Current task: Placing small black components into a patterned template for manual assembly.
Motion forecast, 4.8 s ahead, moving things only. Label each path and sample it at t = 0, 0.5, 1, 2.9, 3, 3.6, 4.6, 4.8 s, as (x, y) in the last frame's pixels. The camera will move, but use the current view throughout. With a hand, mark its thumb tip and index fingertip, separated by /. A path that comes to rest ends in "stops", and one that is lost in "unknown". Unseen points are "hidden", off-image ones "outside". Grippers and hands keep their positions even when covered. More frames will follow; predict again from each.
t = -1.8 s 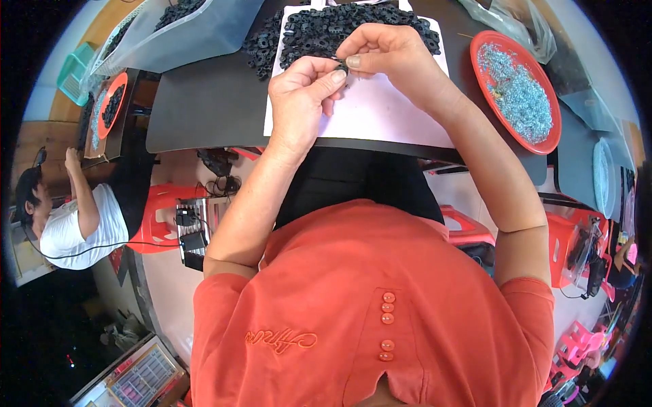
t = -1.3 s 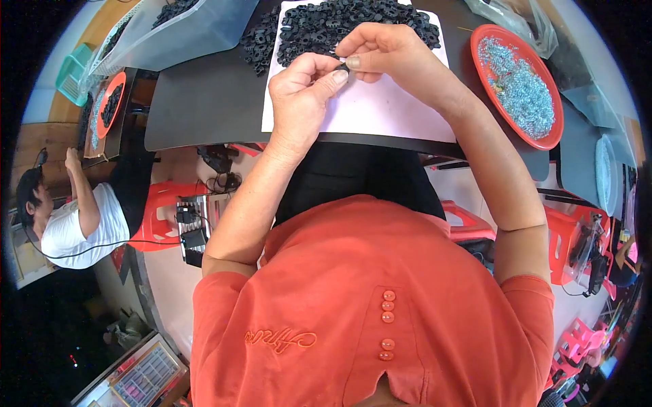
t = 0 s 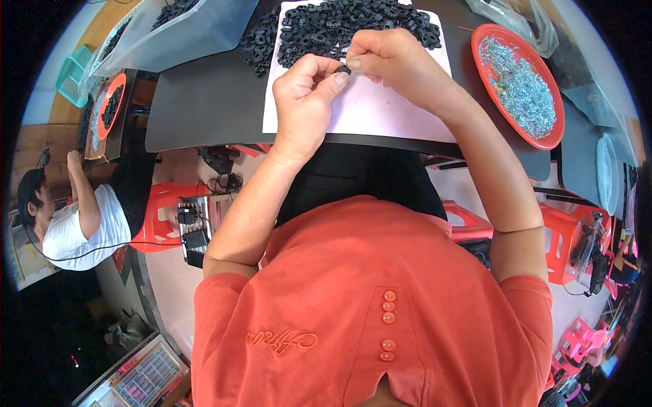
small black plastic clip: (343, 69) (342, 67) (340, 65) (353, 46) (352, 48) hidden hidden hidden
left hand: (345, 77)/(342, 71) (344, 72)/(341, 69) (342, 70)/(339, 68) (348, 48)/(350, 50) (348, 50)/(350, 51) outside (366, 63)/(373, 51) (371, 65)/(374, 54)
right hand: (353, 64)/(355, 68) (350, 63)/(353, 68) (352, 62)/(349, 61) (355, 63)/(360, 42) (354, 64)/(361, 46) (402, 16)/outside (401, 29)/(394, 19) (405, 30)/(403, 29)

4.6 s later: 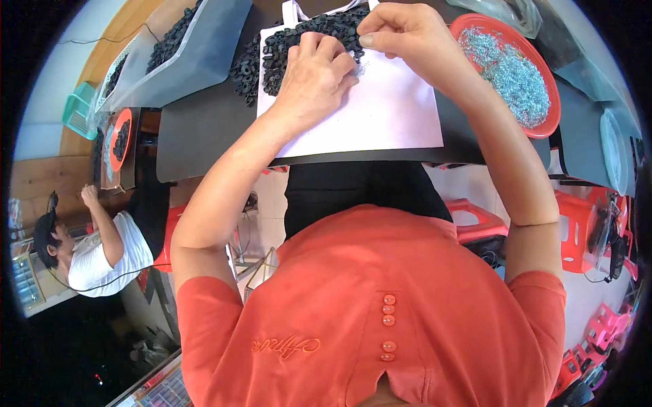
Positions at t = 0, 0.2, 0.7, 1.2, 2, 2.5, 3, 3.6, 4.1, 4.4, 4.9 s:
small black plastic component: hidden hidden hidden hidden hidden hidden (369, 53) (359, 43) (361, 44) (361, 54) (299, 75)
left hand: (348, 78)/(352, 66) (352, 80)/(353, 69) (355, 61)/(358, 54) (369, 19)/(373, 29) (364, 52)/(361, 38) (369, 59)/(362, 47) (383, 61)/(369, 50) (344, 34)/(352, 41) (345, 34)/(359, 43) (347, 49)/(358, 51) (287, 77)/(293, 72)
right hand: (372, 40)/(365, 30) (375, 41)/(375, 39) (385, 37)/(381, 34) (378, 27)/(371, 20) (398, 19)/(393, 14) (389, 29)/(387, 25) (373, 42)/(372, 40) (377, 39)/(370, 31) (376, 39)/(368, 31) (369, 49)/(360, 35) (371, 61)/(367, 57)

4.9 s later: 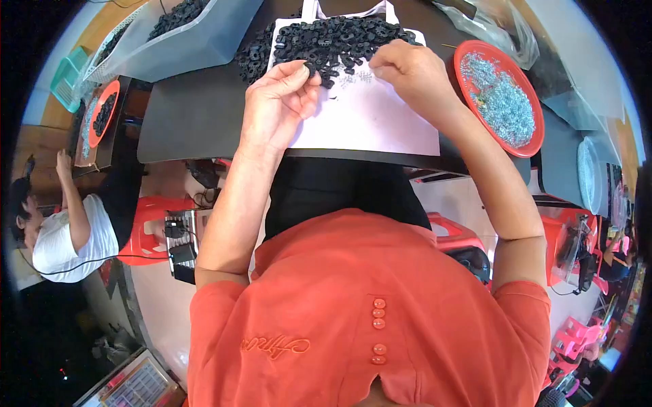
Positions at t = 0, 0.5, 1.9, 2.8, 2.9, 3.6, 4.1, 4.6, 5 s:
small black plastic component: (310, 68) (304, 72) (311, 79) (339, 18) (341, 17) (350, 29) (354, 31) (357, 34) (369, 40)
small black plastic component: hidden (351, 71) (356, 78) (341, 74) (342, 73) (333, 76) (350, 62) (367, 48) (382, 37)
left hand: (298, 68)/(303, 64) (294, 74)/(304, 68) (304, 81)/(310, 74) (330, 17)/(335, 18) (330, 16)/(336, 17) (340, 28)/(343, 26) (346, 32)/(349, 29) (351, 34)/(352, 30) (363, 42)/(366, 38)
right hand: (380, 67)/(376, 64) (362, 67)/(358, 64) (364, 78)/(361, 73) (350, 78)/(347, 67) (349, 78)/(346, 67) (342, 84)/(341, 75) (341, 79)/(340, 75) (345, 83)/(346, 79) (392, 33)/(388, 37)

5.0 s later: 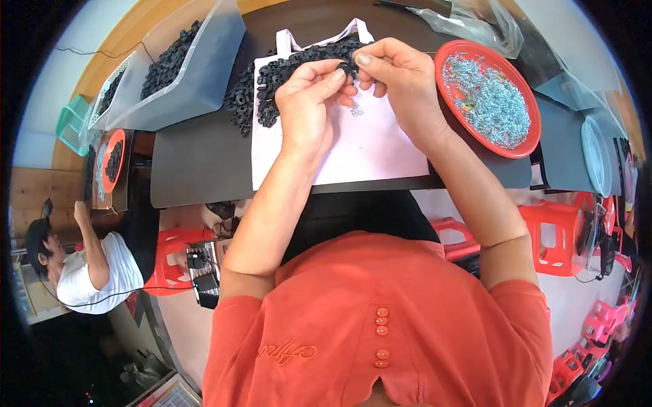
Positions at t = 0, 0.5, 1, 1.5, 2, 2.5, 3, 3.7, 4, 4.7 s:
small black plastic component: (344, 68) (348, 73) (349, 76) (350, 80) (350, 81) (350, 77) (351, 80) (350, 77) (352, 78) (352, 73)
left hand: (339, 71)/(342, 65) (346, 75)/(346, 71) (349, 79)/(349, 74) (354, 84)/(355, 80) (351, 86)/(351, 84) (353, 83)/(350, 79) (353, 86)/(352, 85) (351, 83)/(351, 81) (354, 83)/(350, 85) (354, 77)/(357, 75)
right hand: (362, 58)/(360, 62) (357, 63)/(355, 71) (360, 72)/(356, 72) (363, 75)/(357, 73) (362, 77)/(360, 74) (363, 72)/(358, 69) (362, 80)/(365, 78) (362, 74)/(359, 73) (359, 82)/(362, 76) (363, 66)/(357, 64)

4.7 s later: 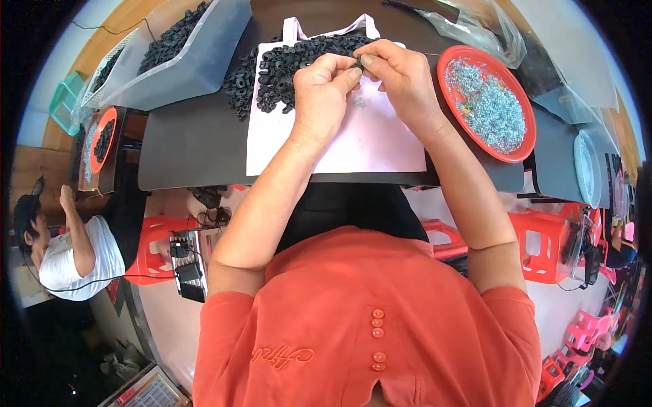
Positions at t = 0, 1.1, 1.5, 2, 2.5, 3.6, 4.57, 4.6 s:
left hand: (358, 69)/(361, 68) (358, 76)/(358, 73) (357, 77)/(357, 73) (355, 78)/(355, 75) (355, 82)/(354, 82) (356, 67)/(359, 70) (259, 19)/(255, 5) (288, 32)/(285, 19)
right hand: (368, 59)/(362, 57) (370, 65)/(367, 60) (370, 65)/(367, 65) (369, 70)/(364, 68) (363, 82)/(368, 76) (354, 78)/(368, 64) (378, 52)/(382, 38) (378, 52)/(383, 39)

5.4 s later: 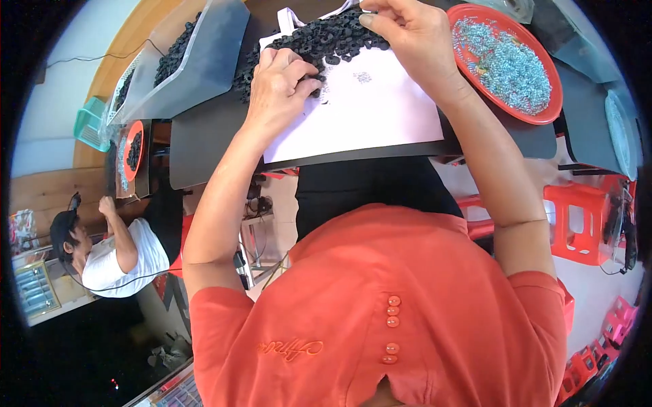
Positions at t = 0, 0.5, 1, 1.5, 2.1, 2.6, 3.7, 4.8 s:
left hand: (313, 83)/(311, 72) (330, 84)/(326, 73) (337, 83)/(334, 75) (336, 69)/(335, 65) (346, 57)/(348, 59) (330, 70)/(330, 62) (340, 57)/(334, 53) (337, 42)/(347, 41)
right hand: (367, 16)/(373, 9) (365, 21)/(369, 12) (363, 23)/(367, 16) (363, 29)/(364, 19) (358, 51)/(346, 46) (370, 42)/(354, 32) (370, 41)/(353, 29) (364, 34)/(348, 23)

